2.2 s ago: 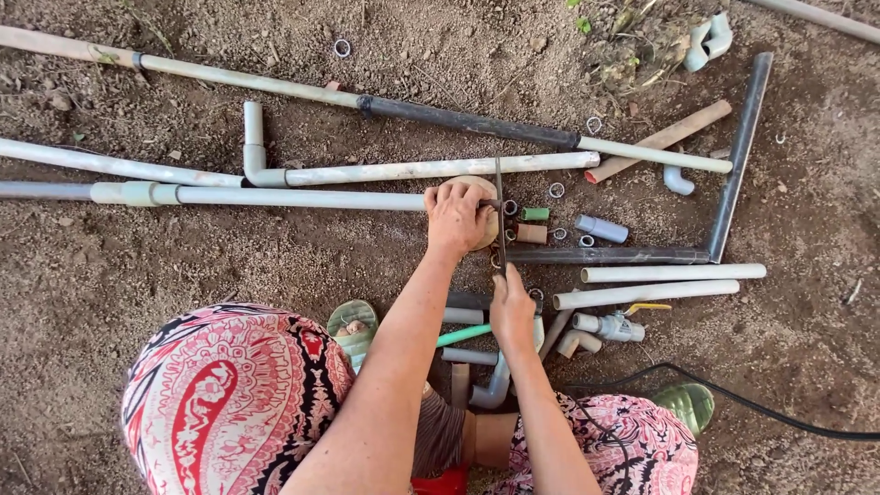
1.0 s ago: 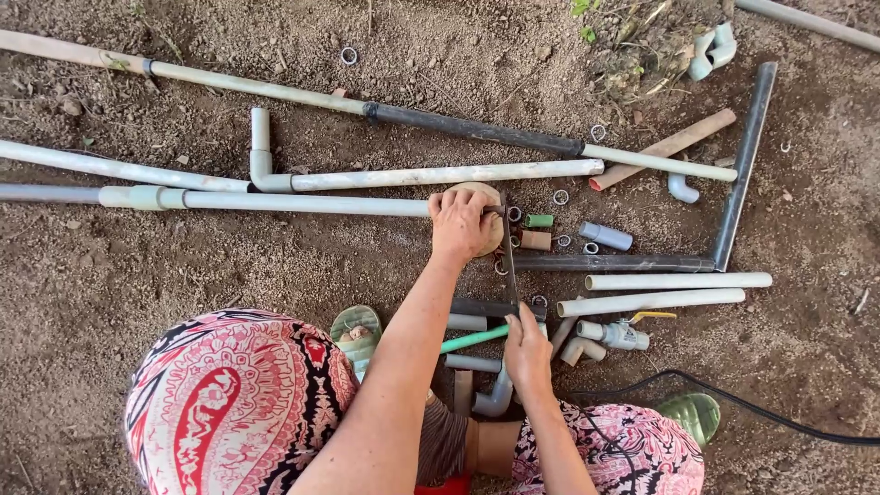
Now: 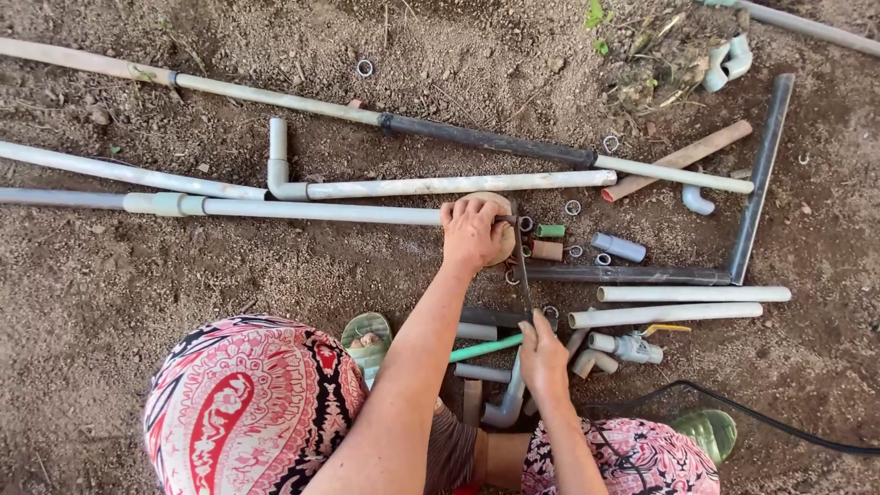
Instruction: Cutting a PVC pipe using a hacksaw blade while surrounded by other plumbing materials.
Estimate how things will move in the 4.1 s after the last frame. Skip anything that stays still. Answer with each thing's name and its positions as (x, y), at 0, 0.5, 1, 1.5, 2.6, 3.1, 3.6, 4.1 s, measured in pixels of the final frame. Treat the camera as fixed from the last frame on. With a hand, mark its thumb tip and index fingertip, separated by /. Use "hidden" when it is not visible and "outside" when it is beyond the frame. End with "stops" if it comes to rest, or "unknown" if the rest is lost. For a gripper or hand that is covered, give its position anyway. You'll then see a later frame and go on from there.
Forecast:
hand saw blade with black handle: (523, 275) (515, 217) (518, 282) (535, 300) (532, 329) (552, 283) (544, 171) (558, 219)
left hand: (505, 227)/(500, 215) (505, 229)/(500, 216) (508, 228)/(502, 219) (496, 231)/(500, 208) (497, 214)/(488, 192) (584, 259)/(575, 228) (577, 257)/(580, 214) (533, 234)/(535, 201)
right hand: (524, 323)/(533, 309) (516, 249)/(525, 239) (514, 325)/(524, 311) (539, 355)/(540, 337) (526, 396)/(532, 366) (537, 312)/(544, 301) (511, 244)/(525, 243) (523, 234)/(525, 236)

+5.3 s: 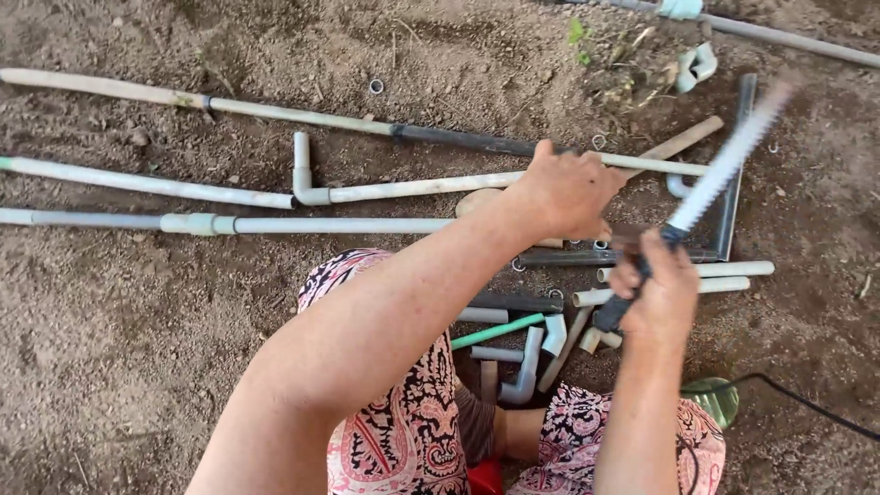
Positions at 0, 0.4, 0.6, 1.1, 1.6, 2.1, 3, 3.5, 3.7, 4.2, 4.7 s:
hand saw blade with black handle: (692, 206) (646, 198) (645, 199) (584, 224) (590, 226) (605, 197) (609, 210) (588, 223) (590, 227) (591, 232) (596, 234)
short brown PVC pipe: (543, 220) (526, 191) (523, 180) (494, 116) (497, 109) (519, 119) (533, 142) (497, 124) (498, 126) (503, 128) (509, 133)
left hand: (613, 234)/(608, 189) (592, 231)/(593, 211) (593, 210)/(589, 193) (569, 141)/(568, 112) (562, 136)/(565, 117) (580, 156)/(587, 146) (599, 171)/(589, 160) (573, 129)/(570, 100) (568, 137)/(574, 104) (576, 125)/(574, 118) (589, 126)/(575, 122)
right hand: (653, 233)/(650, 240) (615, 232)/(605, 230) (621, 231)/(600, 219) (586, 279)/(588, 244) (584, 288)/(593, 255) (598, 248)/(603, 217) (596, 258)/(599, 228) (585, 279)/(588, 252) (588, 285)/(589, 257) (581, 296)/(594, 259) (581, 296)/(599, 263)

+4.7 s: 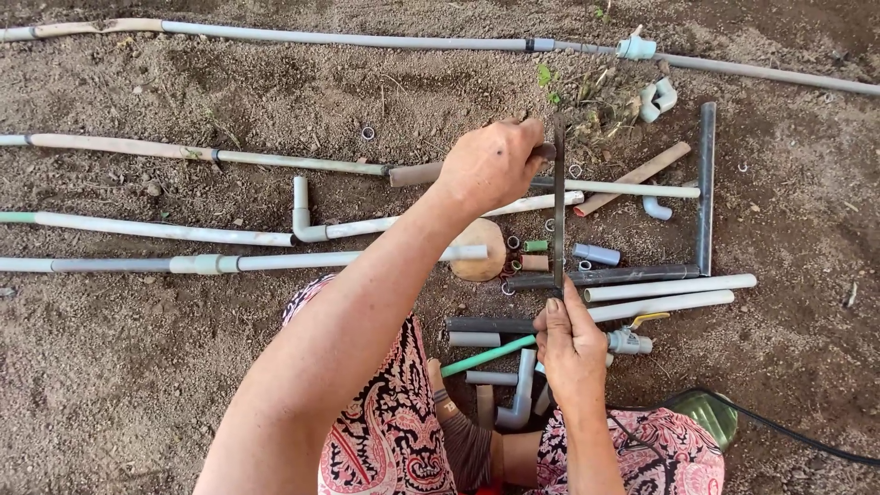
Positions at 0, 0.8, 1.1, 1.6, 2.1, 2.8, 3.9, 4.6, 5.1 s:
hand saw blade with black handle: (560, 250) (559, 242) (560, 238) (566, 233) (566, 234) (572, 242) (573, 208) (581, 215) (568, 246)
short brown PVC pipe: (472, 165) (472, 164) (473, 175) (483, 182) (485, 183) (467, 172) (495, 173) (504, 178) (474, 157)
left hand: (540, 155)/(528, 152) (534, 159)/(530, 150) (537, 175)/(532, 168) (549, 193)/(545, 174) (551, 193)/(546, 176) (531, 184)/(527, 156) (554, 194)/(559, 183) (568, 208)/(565, 196) (556, 172)/(545, 167)
right hand: (550, 308)/(566, 278) (556, 297)/(562, 272) (559, 286)/(565, 260) (562, 284)/(571, 259) (560, 286)/(570, 262) (573, 296)/(577, 269) (573, 244)/(574, 223) (579, 256)/(581, 237) (569, 292)/(565, 271)

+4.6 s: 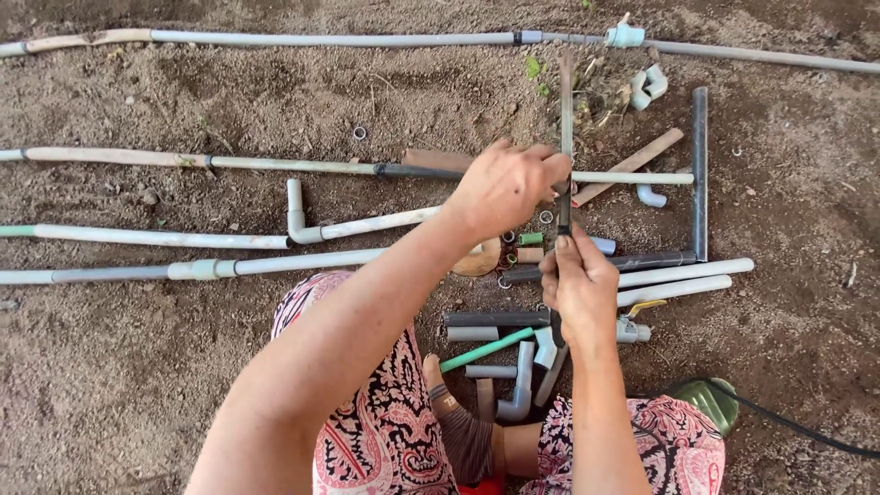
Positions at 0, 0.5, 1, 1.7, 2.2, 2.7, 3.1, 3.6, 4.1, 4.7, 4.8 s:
hand saw blade with black handle: (565, 203) (553, 235) (540, 239) (562, 237) (589, 249) (550, 258) stops
short brown PVC pipe: (487, 170) (456, 150) (447, 142) (488, 183) (449, 171) (449, 164) stops
left hand: (552, 198)/(549, 185) (538, 162)/(527, 157) (520, 154)/(514, 143) (554, 215)/(547, 200) (505, 153)/(510, 144) (516, 147)/(506, 134) stops
right hand: (564, 245)/(566, 226) (555, 282)/(552, 261) (539, 292)/(540, 266) (556, 282)/(561, 264) (579, 312)/(582, 279) (546, 316)/(559, 283) (547, 322)/(557, 288) stops

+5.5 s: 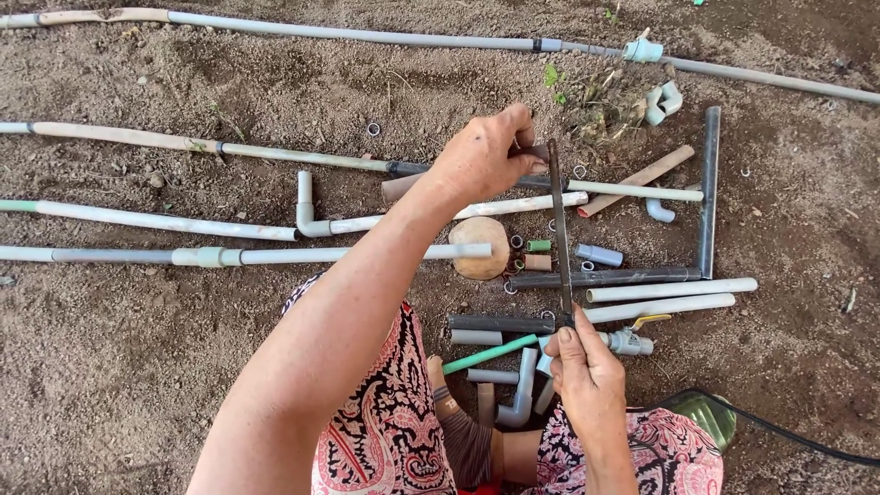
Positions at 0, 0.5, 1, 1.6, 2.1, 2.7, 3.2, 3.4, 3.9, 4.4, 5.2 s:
hand saw blade with black handle: (564, 268) (578, 233) (572, 261) (585, 264) (580, 256) (592, 268) (582, 271) (581, 272) (589, 212) (597, 222) (586, 239)
short brown PVC pipe: (466, 172) (492, 187) (489, 165) (502, 165) (485, 151) (486, 162) (482, 164) (483, 161) (498, 169) (509, 181) (499, 191)
left hand: (537, 165)/(529, 147) (566, 189)/(559, 168) (542, 149)/(529, 160) (560, 131)/(555, 155) (546, 117)/(540, 134) (558, 158)/(546, 154) (551, 174)/(543, 161) (554, 178)/(543, 162) (561, 197)/(557, 180) (572, 207)/(567, 190) (559, 225)/(556, 205)
right hand: (563, 337)/(573, 304) (574, 289)/(573, 259) (579, 327)/(582, 292) (590, 334)/(594, 299) (587, 327)/(585, 296) (588, 331)/(601, 299) (581, 332)/(593, 299) (579, 333)/(592, 299) (583, 278)/(589, 254) (589, 278)/(595, 259) (581, 290)/(587, 268)

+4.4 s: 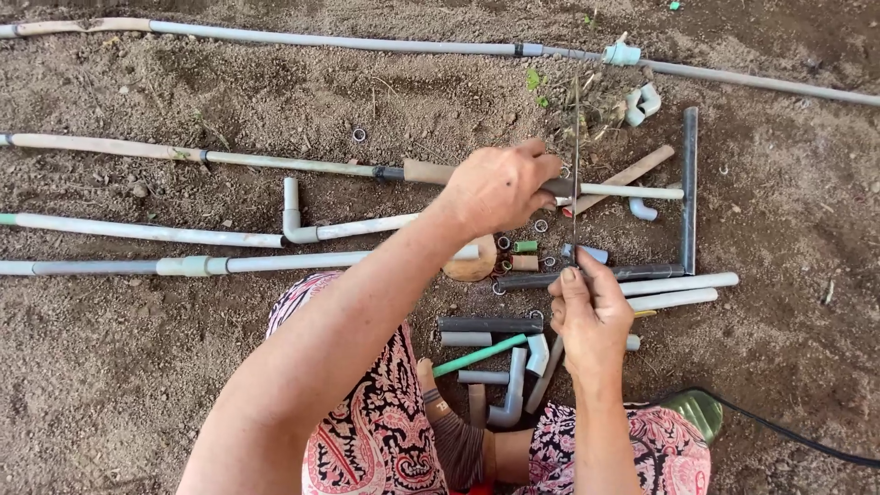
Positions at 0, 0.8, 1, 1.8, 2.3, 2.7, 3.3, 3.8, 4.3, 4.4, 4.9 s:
hand saw blade with black handle: (575, 217) (564, 234) (566, 242) (546, 284) (510, 296) (505, 298) (504, 316) (500, 317) (504, 312) stops
short brown PVC pipe: (488, 179) (478, 189) (481, 188) (440, 261) (435, 276) (430, 299) (436, 310) (435, 313) (441, 315) (442, 317) (441, 328)
left hand: (549, 203)/(545, 187) (538, 221)/(534, 201) (545, 212)/(540, 196) (505, 260)/(498, 245) (494, 272)/(490, 254) (495, 286)/(486, 280) (492, 301)/(486, 309) (492, 308)/(489, 312) (494, 302)/(492, 309) (493, 302)/(490, 309) (498, 314)/(492, 299)
right hand: (569, 272)/(575, 253) (560, 284)/(566, 262) (560, 293)/(565, 271) (542, 344)/(542, 316) (516, 342)/(517, 319) (510, 340)/(515, 310) (506, 352)/(506, 299) (502, 358)/(504, 300) (513, 344)/(513, 297) (512, 340)/(512, 297) (514, 332)/(513, 296)

